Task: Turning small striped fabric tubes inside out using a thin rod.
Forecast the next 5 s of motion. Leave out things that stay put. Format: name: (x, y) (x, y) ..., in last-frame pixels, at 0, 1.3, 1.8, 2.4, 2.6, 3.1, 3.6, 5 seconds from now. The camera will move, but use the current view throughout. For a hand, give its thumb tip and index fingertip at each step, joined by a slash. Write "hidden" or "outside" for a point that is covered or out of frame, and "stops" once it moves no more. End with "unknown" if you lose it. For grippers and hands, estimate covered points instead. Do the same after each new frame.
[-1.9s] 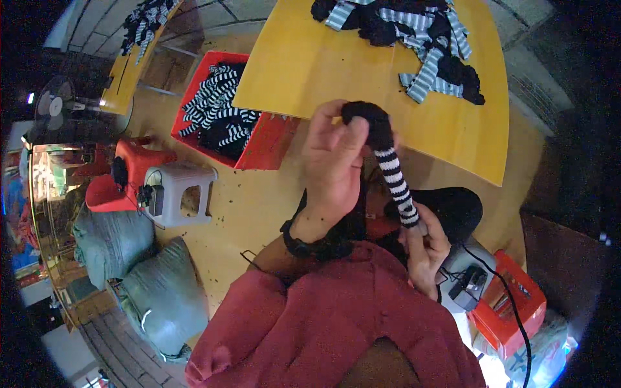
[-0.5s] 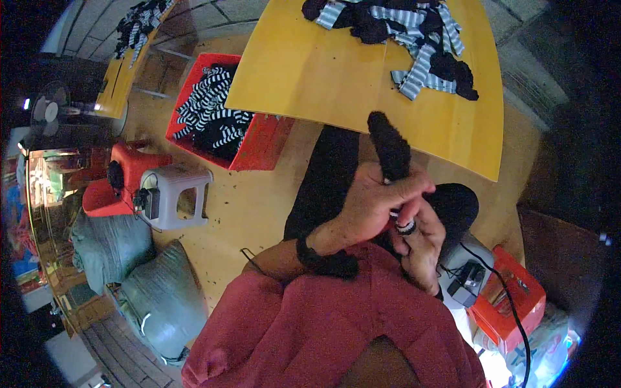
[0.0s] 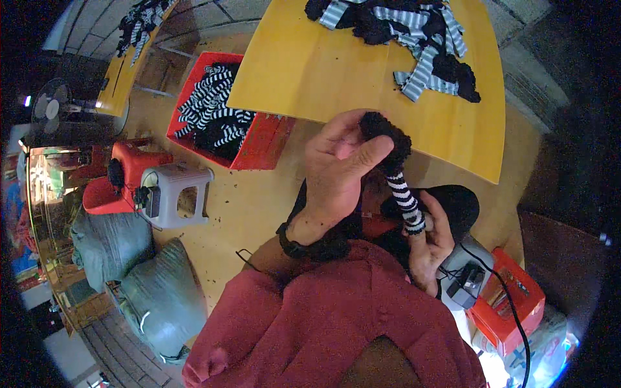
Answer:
black-and-white striped fabric tube with black end: (395, 176) (383, 173) (396, 186) (391, 151) (392, 152) (409, 167) (395, 164) (399, 153)
left hand: (383, 143)/(376, 112) (348, 119)/(357, 103) (387, 158)/(383, 135) (361, 120)/(350, 105) (376, 135)/(358, 119) (397, 156)/(376, 143) (384, 138)/(369, 120) (376, 126)/(365, 102)
right hand: (413, 220)/(427, 196) (410, 228)/(422, 202) (412, 224)/(424, 197) (413, 219)/(417, 197) (411, 217)/(417, 196) (410, 227)/(398, 208) (417, 219)/(429, 197) (419, 216)/(421, 200)

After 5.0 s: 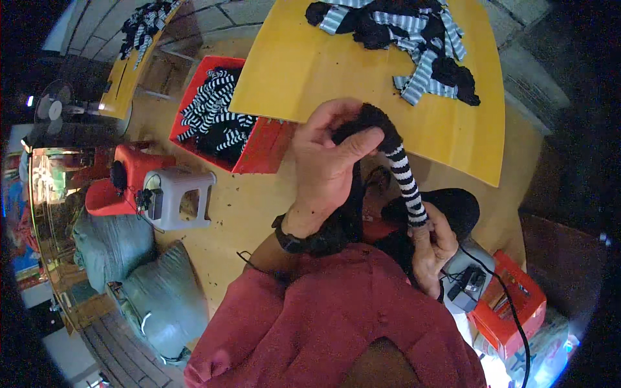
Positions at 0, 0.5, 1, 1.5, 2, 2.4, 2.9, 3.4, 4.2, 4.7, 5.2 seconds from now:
black-and-white striped fabric tube with black end: (397, 157) (401, 178) (393, 166) (405, 182) (411, 191) (407, 172) (414, 176) (414, 192) (400, 158) (412, 195) (414, 176)
left hand: (373, 131)/(362, 107) (396, 159)/(395, 148) (384, 139)/(384, 129) (397, 162)/(398, 155) (411, 178)/(410, 174) (405, 153)/(406, 143) (398, 145)/(397, 139) (415, 172)/(414, 170) (390, 124)/(402, 122) (425, 174)/(426, 177) (415, 149)/(418, 127)
right hand: (418, 220)/(420, 204) (415, 226)/(418, 205) (412, 224)/(415, 202) (420, 229)/(429, 207) (413, 227)/(412, 203) (414, 226)/(414, 205) (420, 225)/(422, 209) (422, 227)/(424, 204) (416, 229)/(425, 205) (424, 223)/(435, 198) (422, 218)/(416, 194)

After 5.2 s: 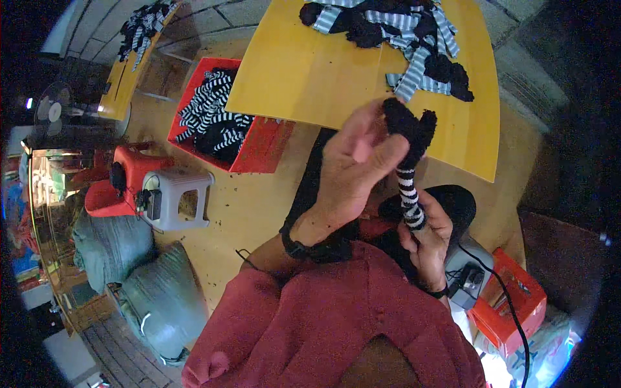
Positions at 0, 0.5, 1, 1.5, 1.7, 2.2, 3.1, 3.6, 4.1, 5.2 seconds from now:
black-and-white striped fabric tube with black end: (407, 170) (396, 172) (399, 180) (417, 175) (412, 185) (411, 170) (405, 177) (416, 182) (412, 181) (421, 154)
left hand: (405, 142)/(408, 120) (351, 107)/(371, 106) (391, 139)/(400, 126) (381, 135)/(379, 86) (388, 158)/(401, 96) (392, 141)/(390, 118) (402, 153)/(405, 145) (414, 164)/(426, 154) (414, 170)/(425, 159) (390, 136)/(369, 95)
right hand: (416, 213)/(410, 189) (419, 218)/(431, 196) (410, 218)/(423, 192) (416, 226)/(404, 204) (413, 231)/(398, 211) (419, 230)/(428, 202) (427, 225)/(434, 203) (423, 225)/(424, 206) (418, 213)/(424, 193) (420, 214)/(419, 198)

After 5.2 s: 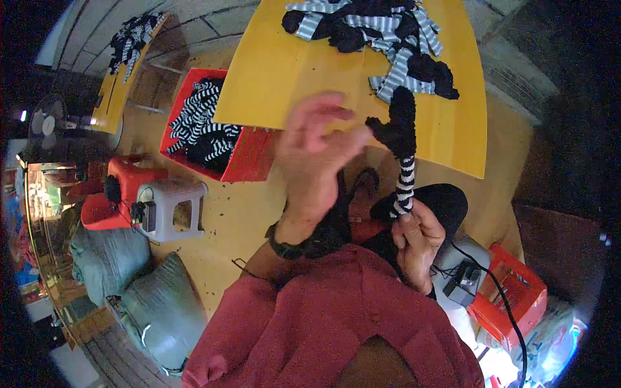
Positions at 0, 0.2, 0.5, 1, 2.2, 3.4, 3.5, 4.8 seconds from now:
black-and-white striped fabric tube with black end: (406, 155) (395, 165) (398, 165) (386, 164) (383, 166) (382, 157) (381, 159) (375, 168)
left hand: (369, 140)/(347, 101) (370, 143)/(345, 77) (381, 140)/(383, 112) (366, 125)/(371, 112) (365, 130)/(366, 120) (354, 123)/(358, 117) (350, 122)/(355, 115) (355, 135)/(365, 132)
right hand: (407, 215)/(406, 199) (405, 220)/(406, 206) (406, 223)/(407, 208) (409, 231)/(411, 214) (403, 219)/(407, 198) (399, 213)/(404, 186) (398, 214)/(402, 186) (398, 219)/(404, 191)

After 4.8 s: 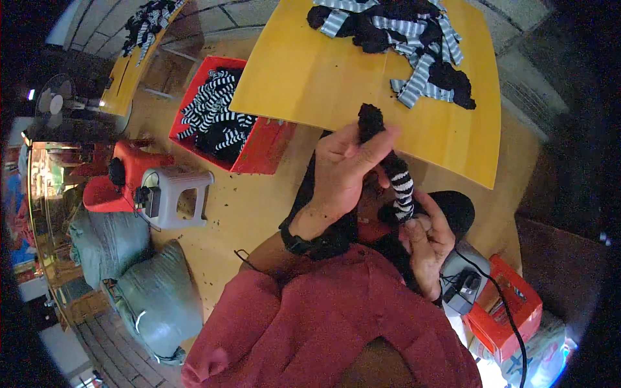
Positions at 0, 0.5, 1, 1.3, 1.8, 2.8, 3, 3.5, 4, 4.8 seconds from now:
black-and-white striped fabric tube with black end: (396, 170) (388, 164) (396, 153) (402, 151) (396, 140) (349, 167) (359, 175) (370, 200) (364, 224) (343, 273)
thin black rod: hidden hidden hidden hidden hidden (402, 106) (402, 109) (412, 114) stops
left hand: (383, 135)/(391, 133) (344, 120)/(353, 113) (368, 122)/(372, 116) (373, 149)/(371, 134) (379, 145)/(380, 117) (355, 137)/(355, 133) (369, 150)/(370, 144) (388, 171)/(390, 161) (380, 198)/(385, 191) (369, 259)/(372, 259)
right hand: (412, 221)/(419, 195) (404, 226)/(410, 199) (407, 213)/(405, 189) (414, 208)/(411, 188) (408, 206)/(407, 189) (430, 138)/(430, 130) (433, 140)/(436, 129) (415, 184)/(406, 181) (398, 221)/(395, 214) (384, 251)/(383, 243)

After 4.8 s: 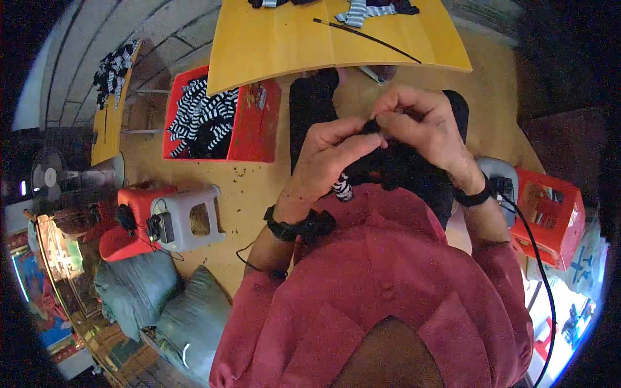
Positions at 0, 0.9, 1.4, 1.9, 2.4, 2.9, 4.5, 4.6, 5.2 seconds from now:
black-and-white striped fabric tube with black end: (354, 167) (345, 138) (301, 116) (261, 118) (215, 124) (204, 118) hidden hidden hidden
grey striped inside-out fabric tube: (357, 10) (357, 10) (357, 10) (357, 10) (357, 10) (358, 3) (357, 86) (353, 102) (372, 138)
left hand: (374, 137)/(378, 142) (342, 118)/(346, 117) (281, 102)/(286, 97) (232, 115)/(233, 110) (192, 123)/(195, 132) (210, 129)/(214, 125) (341, 118)/(331, 85) (348, 116)/(339, 82) (374, 135)/(373, 127)
right hand: (383, 121)/(380, 118) (393, 119)/(379, 109) (345, 150)/(339, 149) (333, 124)/(326, 118) (366, 43)/(360, 35) (367, 29)/(358, 18) (388, 82)/(385, 82) (385, 96)/(383, 97) (393, 130)/(390, 122)

